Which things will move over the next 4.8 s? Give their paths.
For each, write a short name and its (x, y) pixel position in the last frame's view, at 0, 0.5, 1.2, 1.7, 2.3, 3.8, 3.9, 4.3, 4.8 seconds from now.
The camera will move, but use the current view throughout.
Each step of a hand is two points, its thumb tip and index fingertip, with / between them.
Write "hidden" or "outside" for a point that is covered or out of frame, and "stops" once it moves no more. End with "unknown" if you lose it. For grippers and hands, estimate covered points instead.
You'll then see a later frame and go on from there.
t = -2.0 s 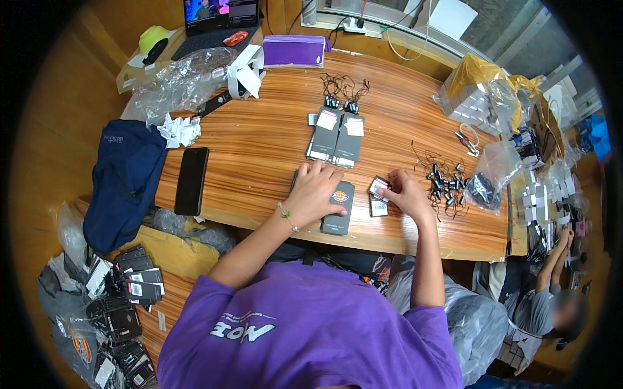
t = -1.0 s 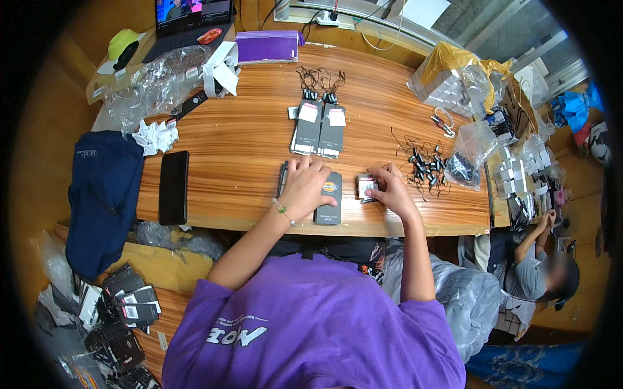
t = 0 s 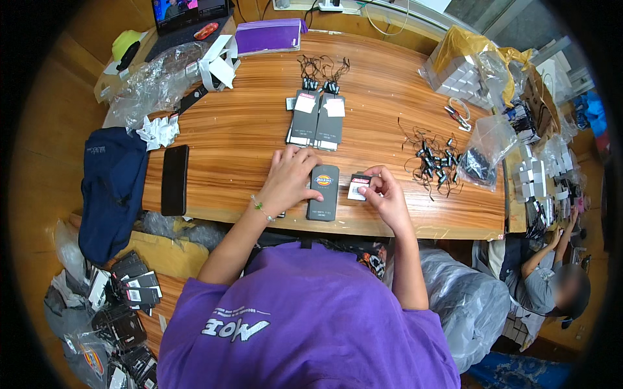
dark gray Dickies hang tag: (323, 193) (325, 199) (327, 198) (345, 191) (344, 192) (317, 141) stops
small barcode tag: (358, 188) (333, 190) (327, 185) (346, 186) (347, 189) (315, 144) (315, 145) hidden hidden
black string with plastic seal: hidden hidden (442, 181) (437, 164) (354, 156) hidden hidden hidden hidden
left hand: (321, 199)/(319, 162) (321, 188)/(320, 169) (319, 182)/(318, 168) (338, 183)/(340, 177) (342, 184)/(348, 178) (306, 145)/(305, 133) (309, 146)/(307, 135) (313, 149)/(316, 139) (313, 152)/(319, 140)
right hand: (361, 189)/(365, 177) (338, 188)/(346, 172) (441, 180)/(446, 186) (439, 166)/(438, 168) (348, 163)/(355, 160) (327, 148)/(330, 147) (329, 147)/(331, 147) (328, 149)/(328, 155) (329, 147)/(333, 133)

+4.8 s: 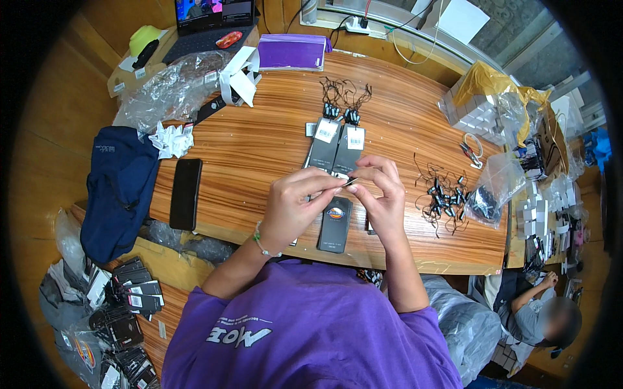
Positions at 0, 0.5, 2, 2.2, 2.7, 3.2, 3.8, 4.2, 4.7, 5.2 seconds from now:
dark gray Dickies hang tag: (343, 183) (346, 178) (361, 189) (348, 213) (358, 219) (339, 218) (333, 208) (325, 216) (325, 208) (348, 216)
black string with plastic seal: hidden (356, 174) (389, 179) (365, 186) (359, 189) (342, 189) (348, 185) (353, 182) (358, 179) (366, 173)
long white label tag: (300, 206) (300, 206) (300, 206) (300, 206) (295, 215) (307, 201) (318, 193) (290, 170) (292, 177) (312, 198)
left hand: (334, 191)/(342, 181) (335, 188)/(339, 178) (299, 208)/(302, 179) (302, 206)/(304, 179) (297, 207)/(299, 181) (310, 186)/(305, 169) (328, 195)/(333, 181) (330, 199)/(339, 190) (323, 199)/(331, 193) (328, 195)/(331, 190)
right hand: (349, 187)/(355, 173) (346, 182)/(352, 168) (395, 182)/(395, 168) (370, 187)/(370, 169) (364, 188)/(362, 171) (345, 194)/(349, 167) (347, 187)/(354, 160) (351, 180)/(347, 181) (383, 162)/(379, 162) (407, 151)/(402, 146)

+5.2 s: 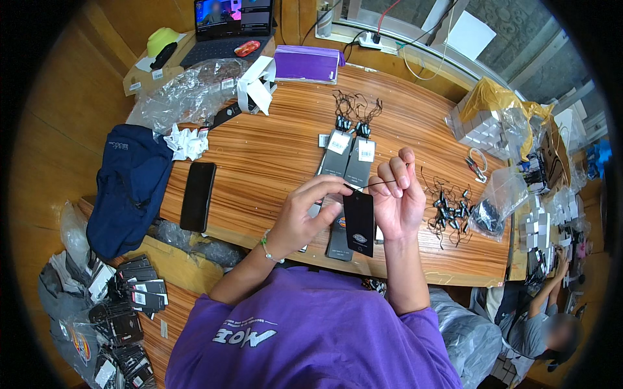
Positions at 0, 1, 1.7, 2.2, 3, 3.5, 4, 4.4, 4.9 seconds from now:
dark gray Dickies hang tag: (359, 223) (352, 216) (338, 206) (338, 218) (338, 226) (334, 214) (330, 181) (336, 158) (334, 157)
small barcode tag: hidden hidden (345, 209) (338, 216) hidden hidden (338, 167) (342, 143) (338, 145)
black string with plastic seal: (378, 183) (380, 187) (368, 197) (348, 203) (349, 215) (347, 178) (363, 130) (355, 109) (338, 119)
long white label tag: (329, 202) hidden (328, 181) hidden hidden hidden (322, 201) (327, 179) hidden
left hand: (340, 203)/(344, 197) (359, 234)/(363, 194) (344, 206)/(338, 195) (340, 201)/(342, 195) (342, 215)/(346, 210) (339, 177)/(337, 158) (333, 160)/(336, 149) (339, 141)/(340, 131) (326, 178)/(332, 168)
right hand: (416, 163)/(412, 158) (398, 178)/(394, 173) (408, 180)/(407, 170) (354, 203)/(359, 189) (350, 217)/(357, 193) (351, 183)/(341, 200) (390, 105)/(380, 112) (373, 63)/(365, 69) (343, 91)/(342, 96)

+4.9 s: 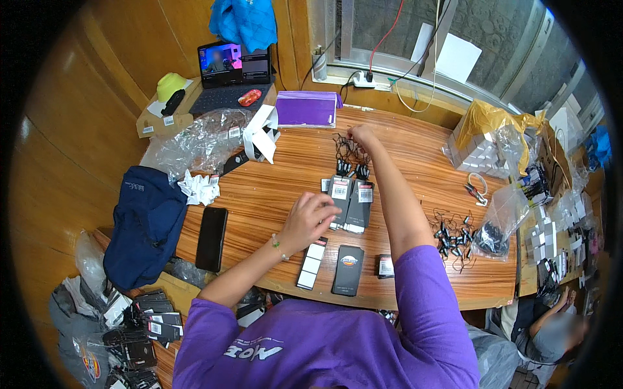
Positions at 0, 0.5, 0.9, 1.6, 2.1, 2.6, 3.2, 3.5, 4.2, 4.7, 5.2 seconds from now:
dark gray Dickies hang tag: (348, 270) (348, 270) (348, 270) (356, 276) (354, 272) (357, 274) (398, 271) (385, 277) (364, 230) stops
small barcode tag: (386, 265) (386, 265) (391, 263) (362, 265) (357, 261) (361, 264) (401, 266) (390, 272) (362, 229) (361, 231) hidden
black string with plastic seal: hidden hidden hidden hidden (441, 237) (458, 231) (408, 240) (407, 243) (375, 238) hidden hidden
left hand: (331, 220)/(337, 211) (346, 272)/(346, 246) (349, 274)/(348, 246) (351, 266)/(354, 247) (349, 263)/(351, 246) (352, 264)/(356, 251) (393, 262)/(400, 258) (384, 268)/(390, 262) (355, 230)/(361, 218) (356, 233)/(360, 219) (357, 237)/(365, 224)
right hand: (347, 132)/(346, 137) (387, 229)/(389, 221) (393, 269)/(395, 252) (382, 262)/(385, 247) (442, 238)/(446, 233) (458, 237)/(462, 228) (411, 241)/(412, 233) (430, 220)/(430, 213) (376, 240)/(378, 237) (372, 236)/(374, 233) (370, 232)/(367, 236)

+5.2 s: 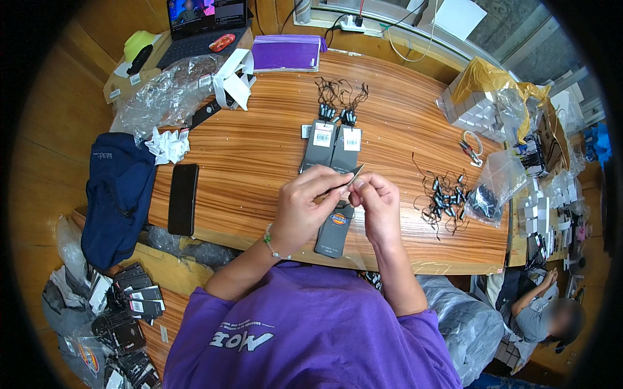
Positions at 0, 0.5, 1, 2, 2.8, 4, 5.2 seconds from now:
dark gray Dickies hang tag: (348, 180) (342, 180) (350, 178) (348, 185) (358, 197) (330, 207) (338, 170)
black string with plastic seal: hidden hidden hidden (361, 185) (360, 201) hidden (363, 161)
long white label tag: hidden hidden hidden hidden (293, 219) (288, 170) (315, 189)
left hand: (340, 189)/(349, 175) (337, 184)/(340, 173) (342, 193)/(349, 179) (336, 194)/(341, 189) (294, 208)/(297, 183) (323, 195)/(328, 184) (336, 190)/(336, 171)
right hand: (355, 183)/(351, 189) (349, 182)/(345, 187) (354, 184)/(350, 188) (374, 178)/(371, 177) (401, 175)/(402, 170) (345, 176)/(338, 174) (392, 144)/(384, 141)

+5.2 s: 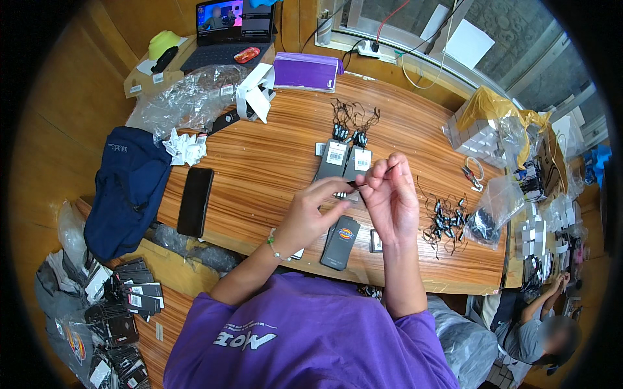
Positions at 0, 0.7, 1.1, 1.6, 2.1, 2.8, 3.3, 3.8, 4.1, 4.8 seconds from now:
dark gray Dickies hang tag: (351, 186) (347, 200) (334, 216) (341, 229) (326, 229) (334, 218) (241, 157) (248, 182) (246, 187) (246, 187)
small barcode tag: hidden hidden (336, 211) (342, 224) (331, 227) (334, 214) (246, 163) (246, 193) stops
black string with plastic seal: (375, 178) (359, 195) (344, 196) (345, 211) (348, 208) (338, 195) (287, 199) (246, 203) (227, 205) (227, 205)
long white label tag: (329, 201) hidden hidden hidden hidden (307, 218) (272, 197) (272, 217) stops
left hand: (347, 204)/(348, 187) (338, 200)/(331, 191) (332, 200)/(328, 189) (338, 214)/(338, 205) (341, 211)/(340, 203) (323, 193)/(321, 185) (256, 184)/(255, 179) (250, 220)/(249, 214) (251, 227)/(250, 222) (251, 226)/(249, 223)
right hand: (401, 165)/(394, 162) (399, 181)/(392, 175) (354, 199)/(358, 181) (351, 212)/(354, 191) (352, 209)/(355, 188) (374, 195)/(363, 180) (394, 204)/(387, 197) (376, 212)/(371, 204) (373, 212)/(367, 205) (361, 213)/(356, 205)

